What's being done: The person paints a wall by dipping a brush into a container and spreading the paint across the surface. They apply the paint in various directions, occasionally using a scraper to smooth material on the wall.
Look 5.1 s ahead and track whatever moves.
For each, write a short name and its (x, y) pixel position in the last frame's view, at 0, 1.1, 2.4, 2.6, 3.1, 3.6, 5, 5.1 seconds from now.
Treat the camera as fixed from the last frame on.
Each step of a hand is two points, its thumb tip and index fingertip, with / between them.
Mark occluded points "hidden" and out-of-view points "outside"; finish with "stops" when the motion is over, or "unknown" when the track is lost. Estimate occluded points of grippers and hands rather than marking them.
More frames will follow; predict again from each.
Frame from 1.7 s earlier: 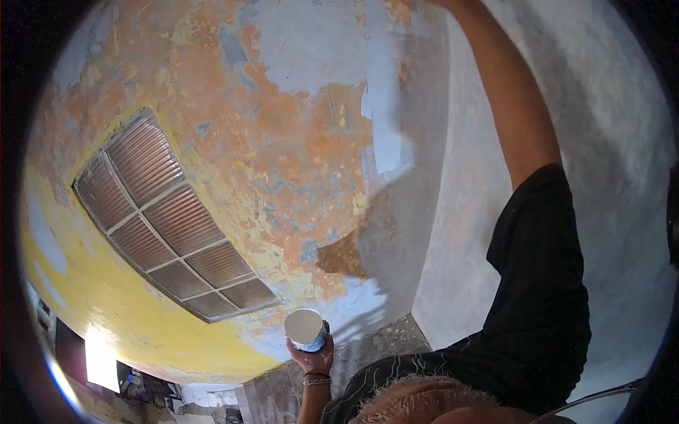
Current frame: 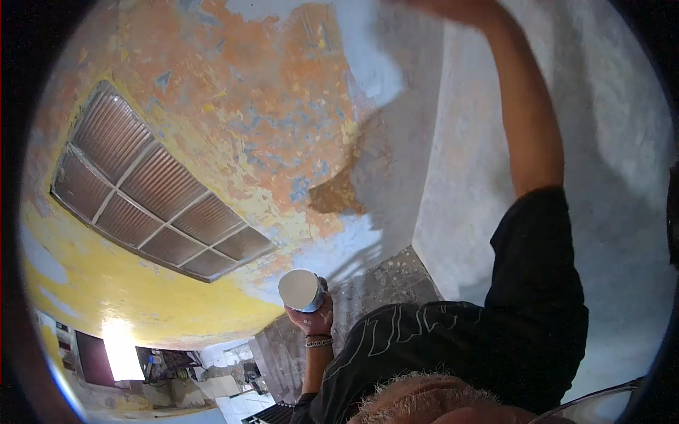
small white and blue paint tub: (301, 290) (299, 298) (301, 308) (303, 308) (304, 305) (306, 303) (308, 313) (311, 312)
wide flat paintbrush: hidden (393, 135) (401, 154) (401, 201) (399, 229) (406, 169) (389, 192) (385, 168)
left hand: (284, 296)/(298, 277) (283, 304)/(298, 283) (286, 318)/(298, 295) (287, 317)/(299, 294) (290, 311)/(303, 290) (291, 308)/(305, 288) (295, 320)/(305, 299) (295, 319)/(306, 298)
right hand: (395, 38)/(385, 21) (407, 151)/(400, 142) (415, 171)/(406, 162) (412, 218)/(405, 203) (402, 233)/(400, 236) (415, 193)/(410, 195) (402, 203)/(399, 208) (403, 188)/(398, 192)

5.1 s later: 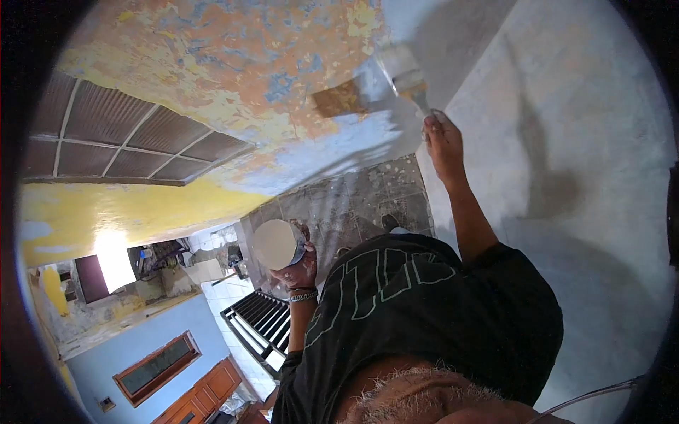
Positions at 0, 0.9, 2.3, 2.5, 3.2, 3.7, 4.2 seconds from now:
small white and blue paint tub: (279, 245) (264, 272) (264, 253) (269, 238) (276, 235) (286, 235) (308, 236)
wide flat paintbrush: (407, 79) (364, 116) (369, 35) (382, 62) (341, 145) (277, 231) (295, 246)
left hand: (260, 254)/(276, 225) (248, 283)/(260, 255) (245, 260)/(262, 237) (246, 246)/(265, 224) (249, 247)/(264, 222) (259, 242)/(276, 220) (277, 236)/(295, 220)
right hand: (427, 116)/(418, 118) (376, 135)/(373, 139) (392, 92)/(383, 110) (395, 99)/(396, 111) (372, 167)/(368, 169) (312, 220)/(293, 208) (322, 232)/(306, 223)

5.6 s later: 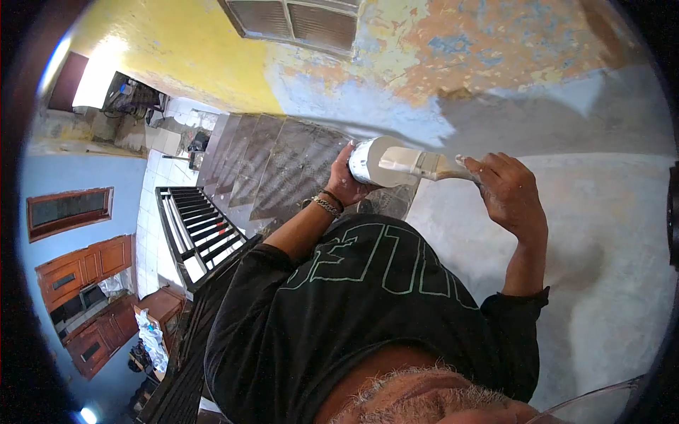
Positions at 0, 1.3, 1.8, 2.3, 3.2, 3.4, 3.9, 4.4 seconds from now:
small white and blue paint tub: (375, 162) (378, 158) (381, 164) (389, 151) (413, 144) (385, 142) (326, 142) (312, 144)
wide flat paintbrush: (428, 165) (434, 140) (435, 138) (450, 142) (579, 82) (616, 86) (572, 81) (604, 108)
left hand: (350, 139)/(380, 142) (349, 132)/(382, 135) (355, 133)/(387, 140) (361, 123)/(394, 128) (389, 114)/(421, 130) (366, 118)/(396, 124) (311, 131)/(343, 129) (294, 134)/(324, 124)
right hand: (479, 179)/(470, 162) (480, 152)/(479, 132) (484, 143)/(482, 124) (490, 165)/(495, 150) (594, 124)/(603, 116) (616, 133)/(625, 125) (597, 116)/(598, 105) (598, 153)/(590, 149)

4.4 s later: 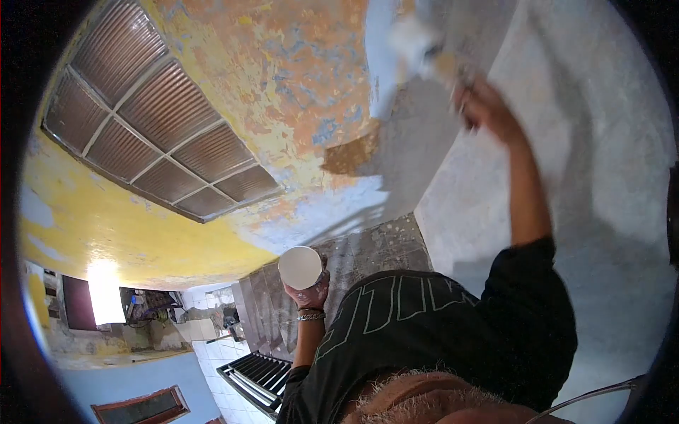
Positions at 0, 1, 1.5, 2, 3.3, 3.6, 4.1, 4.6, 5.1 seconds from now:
small white and blue paint tub: (300, 268) (286, 279) (287, 279) (286, 273) (291, 280) (293, 282) (287, 287) (301, 277) (315, 271)
wide flat paintbrush: (430, 56) outside outside (425, 75) (423, 25) outside (418, 132) (421, 95) (431, 132)
left hand: (284, 270)/(299, 249) (271, 283)/(282, 265) (271, 281)/(284, 263) (273, 273)/(284, 264) (277, 278)/(292, 263) (275, 284)/(290, 267) (270, 290)/(286, 269) (284, 281)/(299, 261) (302, 271)/(313, 253)
right hand: (458, 90)/(455, 93) (473, 36)/(466, 42) outside (448, 87)/(454, 87) (451, 37)/(462, 42) (452, 5)/(463, 2) (426, 142)/(427, 147) (427, 115)/(424, 122) (440, 142)/(438, 152)

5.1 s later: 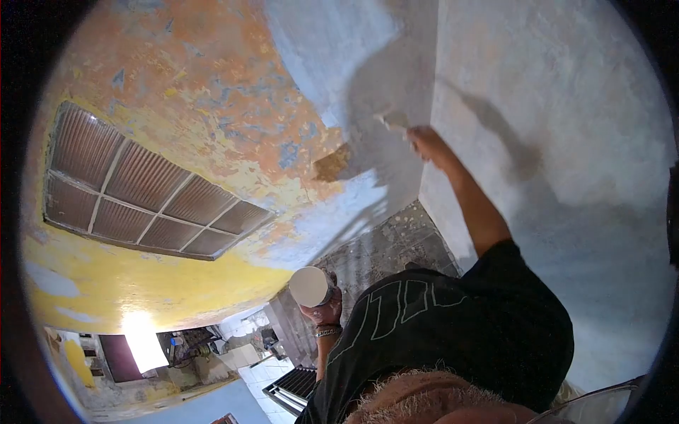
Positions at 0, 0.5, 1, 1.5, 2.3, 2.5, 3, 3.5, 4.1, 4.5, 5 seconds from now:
wide flat paintbrush: (394, 123) (387, 84) (363, 86) (361, 29) outside outside outside hidden outside outside (348, 170)
left hand: (298, 291)/(306, 271) (305, 289)/(312, 270) (282, 289)/(297, 270) (279, 291)/(290, 272) (278, 287)/(295, 267) unknown
right hand: (405, 131)/(407, 141) (404, 111)/(403, 106) (399, 83)/(401, 81) unknown

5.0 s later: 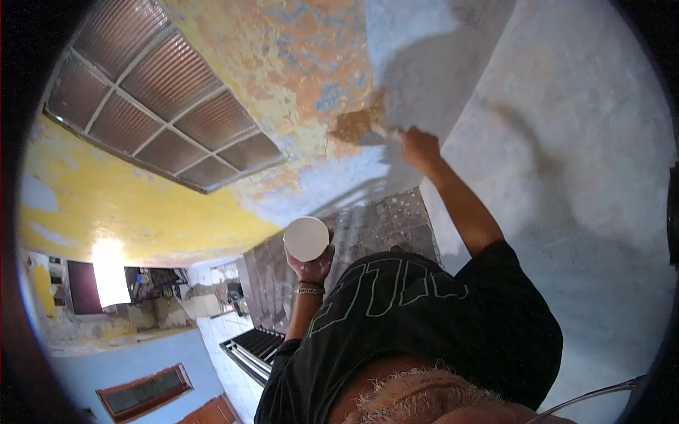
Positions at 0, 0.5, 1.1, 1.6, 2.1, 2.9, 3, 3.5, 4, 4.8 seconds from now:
small white and blue paint tub: (307, 240) (322, 236) (335, 229) (337, 217) (352, 161) (366, 125) (363, 139) (331, 216) (322, 238) (296, 247)
wide flat paintbrush: (381, 131) (358, 154) (339, 214) (347, 197) (385, 140) (382, 25) (382, 28) (381, 115) (380, 138) (400, 39)
left hand: (284, 240)/(307, 223) (292, 239)/(315, 222) (304, 231)/(325, 216) (307, 219)/(330, 204) (324, 161)/(351, 150) (335, 128)/(360, 118) (331, 140)/(358, 129) (300, 222)/(324, 204) (297, 245)/(315, 227) (270, 252)/(291, 235)
right hand: (405, 135)/(404, 129) (404, 156)/(394, 151) (360, 194)/(360, 188) (380, 184)/(371, 171) (433, 142)/(423, 124) (427, 48)/(421, 32) (429, 48)/(423, 31) (409, 126)/(410, 120) (393, 150)/(397, 150) (419, 75)/(420, 77)

